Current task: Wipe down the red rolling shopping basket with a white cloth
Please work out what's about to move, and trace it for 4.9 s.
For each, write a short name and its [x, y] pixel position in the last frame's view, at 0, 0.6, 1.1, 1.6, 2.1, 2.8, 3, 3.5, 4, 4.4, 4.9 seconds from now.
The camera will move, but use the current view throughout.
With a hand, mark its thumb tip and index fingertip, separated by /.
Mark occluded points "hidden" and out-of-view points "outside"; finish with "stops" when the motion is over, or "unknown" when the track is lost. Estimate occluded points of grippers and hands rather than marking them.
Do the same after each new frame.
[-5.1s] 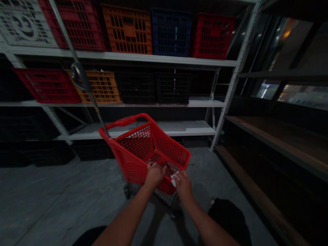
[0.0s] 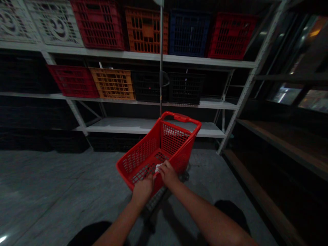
red rolling shopping basket: [158, 157] [160, 159] [154, 162] [152, 158] [153, 157] [152, 159] [153, 159] [150, 160] [150, 158] stops
white cloth: [158, 168] [158, 163] [193, 139] [174, 148] [195, 148] [196, 155] [186, 154] [198, 143] [185, 141] [189, 151] [193, 137]
left hand: [154, 178]/[151, 179] [146, 177]/[142, 178] [134, 175]/[131, 179] [167, 152]/[163, 156] [163, 158]/[158, 161] [160, 159]/[156, 162] [160, 159]/[156, 162] [157, 160]/[152, 164] [190, 161]/[181, 159] [187, 163]/[179, 159] [186, 162]/[178, 160]
right hand: [160, 170]/[155, 170] [160, 166]/[155, 166] [194, 138]/[192, 138] [179, 149]/[175, 147] [195, 152]/[193, 149] [196, 158]/[193, 158] [188, 158]/[185, 156] [201, 143]/[197, 142] [182, 136]/[184, 139] [191, 149]/[192, 152] [196, 136]/[194, 137]

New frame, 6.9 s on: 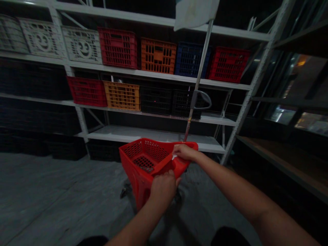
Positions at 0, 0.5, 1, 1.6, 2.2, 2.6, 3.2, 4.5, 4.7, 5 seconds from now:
red rolling shopping basket: [153, 167] [153, 166] [157, 166] [164, 166] [162, 166] [159, 166] [153, 166] [158, 166] stops
white cloth: [175, 156] [170, 157] [185, 150] [184, 167] [190, 153] [182, 154] [180, 156] [182, 169] [177, 165] [196, 157]
left hand: [179, 179]/[171, 178] [175, 179]/[166, 177] [168, 178]/[161, 172] [167, 175]/[160, 172] [160, 176]/[155, 170] [176, 170]/[166, 157] [170, 168]/[163, 157] [167, 169]/[162, 157] stops
right hand: [176, 154]/[173, 157] [173, 156]/[170, 160] [185, 153]/[183, 153] [184, 171]/[183, 167] [193, 152]/[190, 150] [184, 152]/[181, 154] [180, 155]/[178, 157] [182, 174]/[180, 173] [181, 172]/[176, 172] [199, 159]/[196, 158]

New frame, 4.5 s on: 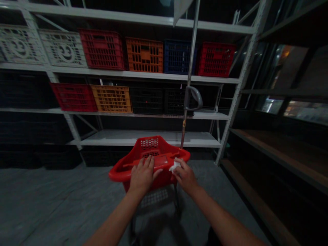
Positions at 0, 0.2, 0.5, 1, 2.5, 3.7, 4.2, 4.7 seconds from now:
white cloth: [174, 167] [169, 164] [188, 154] [183, 151] [176, 175] [165, 165] [157, 174] [165, 167]
left hand: [159, 168]/[154, 157] [158, 168]/[153, 157] [157, 169]/[153, 157] [153, 170]/[149, 157] [177, 168]/[176, 161] [162, 171]/[155, 177] [150, 176]/[144, 180] [140, 178]/[136, 180]
right hand: [174, 171]/[172, 171] [173, 169]/[168, 170] [191, 155]/[188, 154] [186, 152]/[183, 151] [170, 165]/[167, 163] [166, 164]/[161, 162] [158, 173]/[153, 169] [168, 168]/[162, 166]

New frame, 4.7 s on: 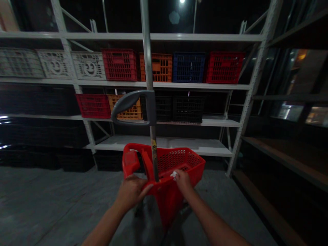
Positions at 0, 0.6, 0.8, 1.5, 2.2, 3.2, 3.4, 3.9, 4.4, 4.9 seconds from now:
red rolling shopping basket: [165, 176] [167, 179] [166, 181] [166, 187] [166, 188] [166, 188] [169, 190] [168, 188] [170, 182] [168, 182]
white cloth: [175, 175] [169, 183] [172, 170] [144, 176] [145, 160] [142, 175] [146, 157] [146, 178] [174, 186] [156, 183]
left hand: [151, 185]/[146, 188] [153, 180]/[142, 186] [150, 181]/[139, 187] [140, 184]/[129, 191] [141, 187]/[130, 194] [141, 185]/[130, 191] [141, 189]/[130, 195] [141, 181]/[131, 186] [142, 173]/[130, 178] [139, 172]/[128, 177]
right hand: [178, 177]/[172, 174] [175, 185]/[168, 179] [175, 171]/[169, 169] [146, 176]/[140, 177] [148, 161]/[144, 161] [147, 174]/[140, 175] [149, 156]/[145, 158] [151, 174]/[144, 174] [177, 187]/[170, 182] [160, 186]/[154, 179]

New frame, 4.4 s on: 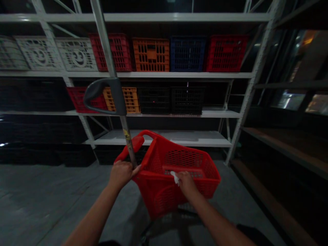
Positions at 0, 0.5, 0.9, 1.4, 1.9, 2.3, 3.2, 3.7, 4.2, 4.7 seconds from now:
red rolling shopping basket: [170, 174] [169, 173] [167, 173] [167, 170] [167, 169] [162, 167] [159, 167] stops
white cloth: [175, 177] [156, 175] [200, 180] [175, 176] [206, 182] [193, 191] [191, 187] [176, 199] [169, 191] [179, 195]
left hand: [141, 166]/[130, 171] [138, 166]/[127, 171] [137, 165]/[127, 170] [138, 162]/[128, 168] [149, 168]/[141, 158] [192, 187]/[191, 184] [182, 193]/[179, 188] [175, 200]/[179, 194] [167, 192]/[172, 185] [176, 195]/[179, 193]
right hand: [178, 179]/[170, 173] [161, 178]/[154, 171] [203, 183]/[195, 175] [179, 178]/[174, 173] [211, 185]/[203, 179] [198, 194]/[190, 187] [196, 191]/[190, 185] [189, 203]/[190, 205] [186, 162]/[188, 164] [185, 154]/[186, 157]

